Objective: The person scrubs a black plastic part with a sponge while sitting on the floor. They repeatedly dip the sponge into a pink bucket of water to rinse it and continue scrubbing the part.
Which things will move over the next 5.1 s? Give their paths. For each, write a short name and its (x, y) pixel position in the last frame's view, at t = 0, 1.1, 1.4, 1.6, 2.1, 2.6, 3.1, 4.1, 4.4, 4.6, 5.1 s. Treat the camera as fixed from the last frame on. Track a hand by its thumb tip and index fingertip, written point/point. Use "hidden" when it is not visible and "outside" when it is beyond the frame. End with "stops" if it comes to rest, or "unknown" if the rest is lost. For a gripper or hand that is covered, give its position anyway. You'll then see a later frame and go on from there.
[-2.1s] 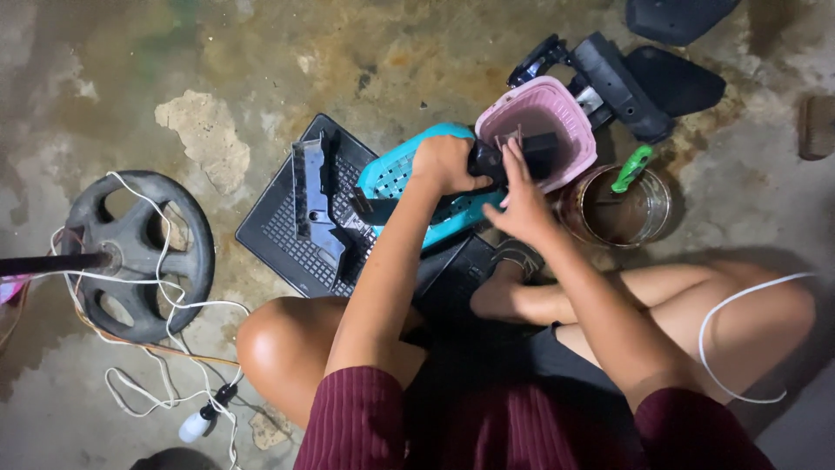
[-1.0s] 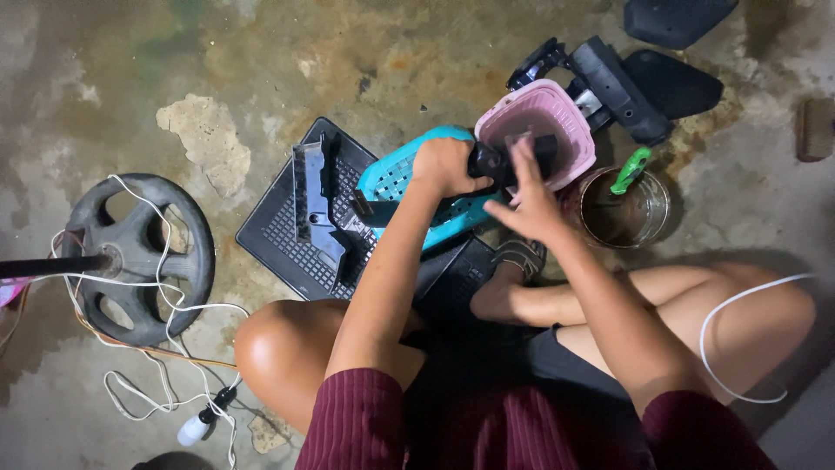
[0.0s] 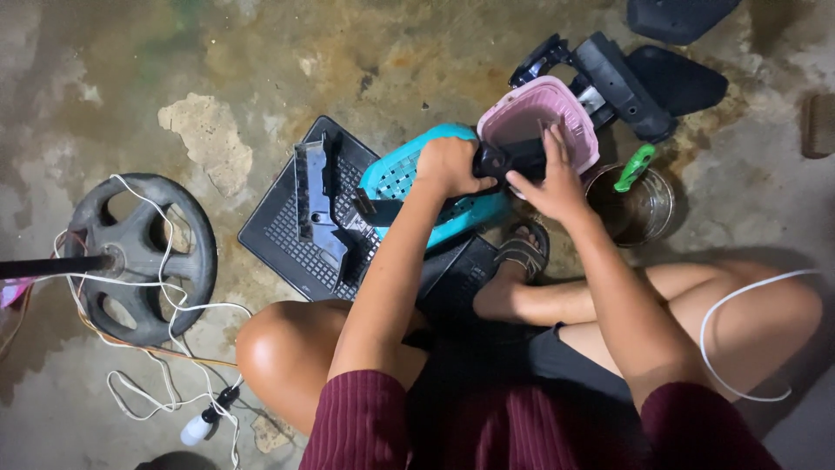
small thin gray-brown sponge: (551, 131) (545, 132) (525, 137) (528, 137) (535, 133) (552, 133) (521, 140) (550, 132) (544, 139) (521, 143) (533, 140)
right hand: (510, 181)/(546, 132) (516, 158)/(534, 130) (501, 175)/(517, 141) (503, 172)/(521, 141) (509, 167)/(525, 134) (519, 160)/(540, 134) (492, 181)/(512, 144) (539, 194)/(545, 133) (527, 202)/(530, 141) (510, 207)/(511, 146) (521, 197)/(523, 141)

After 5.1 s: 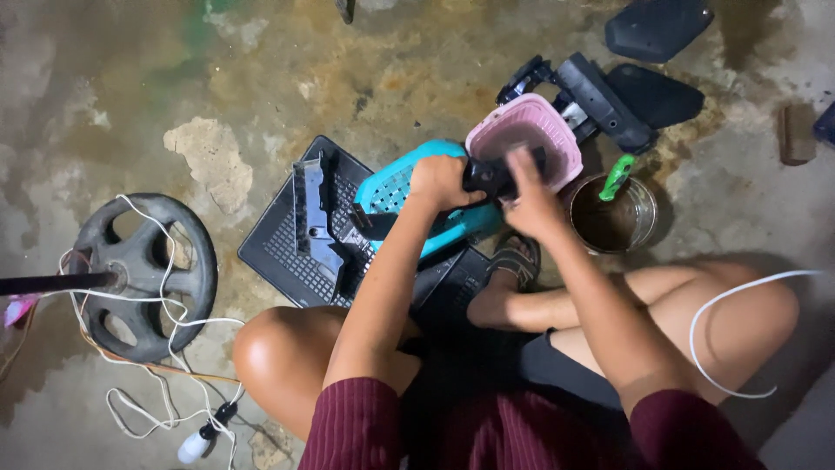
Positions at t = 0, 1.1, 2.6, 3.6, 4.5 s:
small thin gray-brown sponge: (517, 153) hidden (522, 149) (499, 148) (530, 146)
right hand: (508, 207)/(508, 154) (540, 167)/(547, 170) (514, 179)/(515, 140) (501, 189)/(492, 147) (518, 188)/(522, 139)

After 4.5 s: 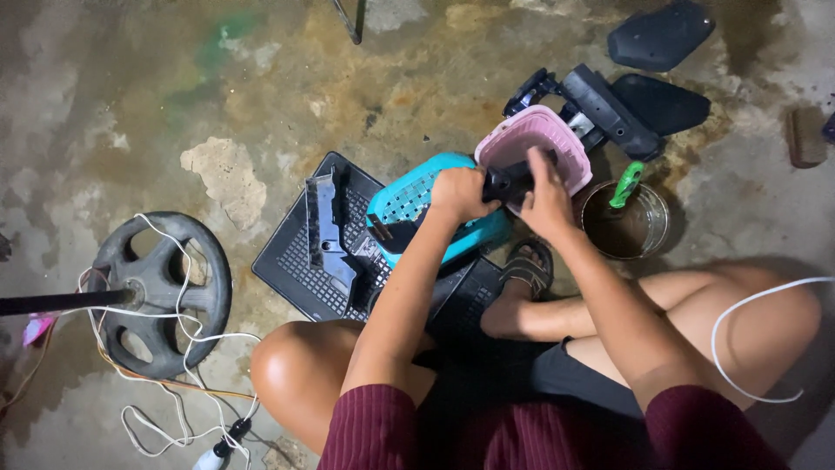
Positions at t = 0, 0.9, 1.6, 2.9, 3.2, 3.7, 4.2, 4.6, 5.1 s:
small thin gray-brown sponge: (539, 154) (514, 158) (513, 161) (513, 159) (512, 161) (534, 149) (539, 149) (528, 153) (511, 156)
right hand: (528, 196)/(531, 147) (506, 203)/(507, 153) (509, 208)/(504, 156) (497, 200)/(505, 159) (497, 195)/(504, 158) (514, 182)/(529, 144) (510, 196)/(533, 142) (509, 205)/(520, 149) (493, 222)/(506, 155)

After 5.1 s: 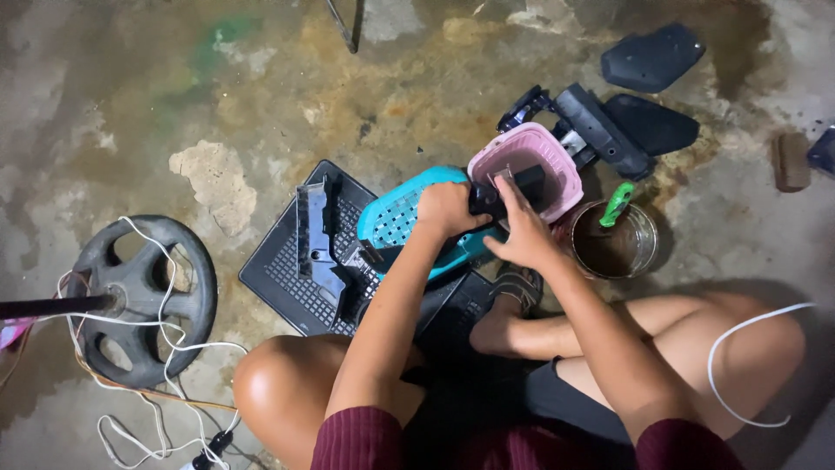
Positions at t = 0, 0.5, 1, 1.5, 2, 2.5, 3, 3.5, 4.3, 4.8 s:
small thin gray-brown sponge: (501, 176) (529, 170) (513, 177) (506, 177) (534, 165) (526, 173) (499, 179) (517, 176) (536, 172) (532, 174)
right hand: (482, 241)/(496, 176) (500, 229)/(523, 163) (500, 236)/(511, 175) (501, 227)/(505, 171) (522, 212)/(533, 156) (509, 219)/(518, 166) (492, 231)/(494, 180) (516, 219)/(511, 171) (529, 221)/(532, 165) (523, 221)/(526, 177)

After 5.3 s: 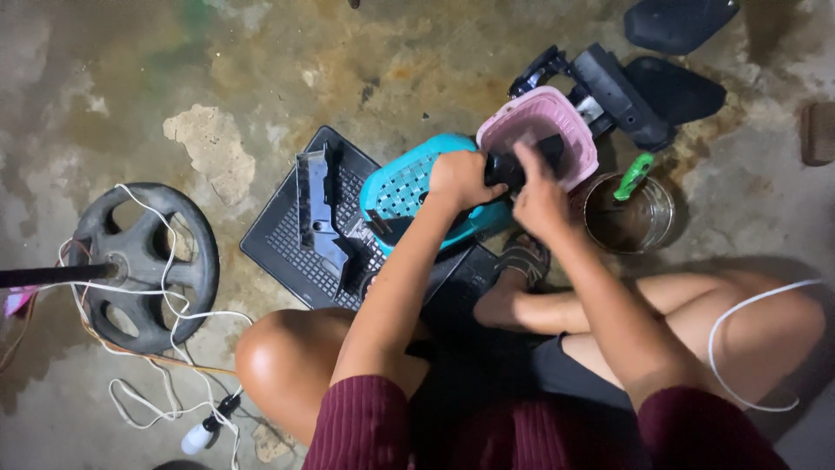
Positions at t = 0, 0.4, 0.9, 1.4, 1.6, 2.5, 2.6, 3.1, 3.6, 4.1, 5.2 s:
small thin gray-brown sponge: (524, 144) (568, 145) (565, 145) (562, 144) (562, 142) (561, 131) (554, 135) (522, 143) (537, 144) (546, 143) (553, 137)
right hand: (526, 190)/(520, 142) (564, 164)/(572, 141) (557, 155)/(564, 144) (552, 150)/(567, 125) (566, 147)/(576, 132) (553, 144)/(565, 130) (531, 161)/(553, 129) (502, 188)/(521, 140) (511, 193)/(532, 143) (528, 172)/(545, 136) (535, 160)/(546, 134)

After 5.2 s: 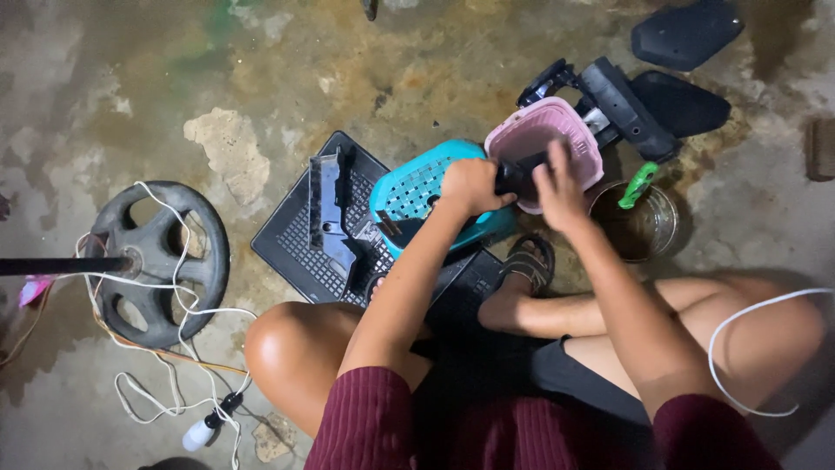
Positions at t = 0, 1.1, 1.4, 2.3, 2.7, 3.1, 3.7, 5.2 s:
small thin gray-brown sponge: (557, 144) (556, 148) (533, 144) (535, 145) (537, 147) (550, 146) (532, 151) (548, 143)
right hand: (539, 165)/(551, 140) (530, 172)/(548, 144) (512, 186)/(531, 149) (516, 176)/(531, 143) (518, 177)/(532, 145) (522, 174)/(538, 144) (509, 187)/(525, 152) (524, 173)/(545, 141)

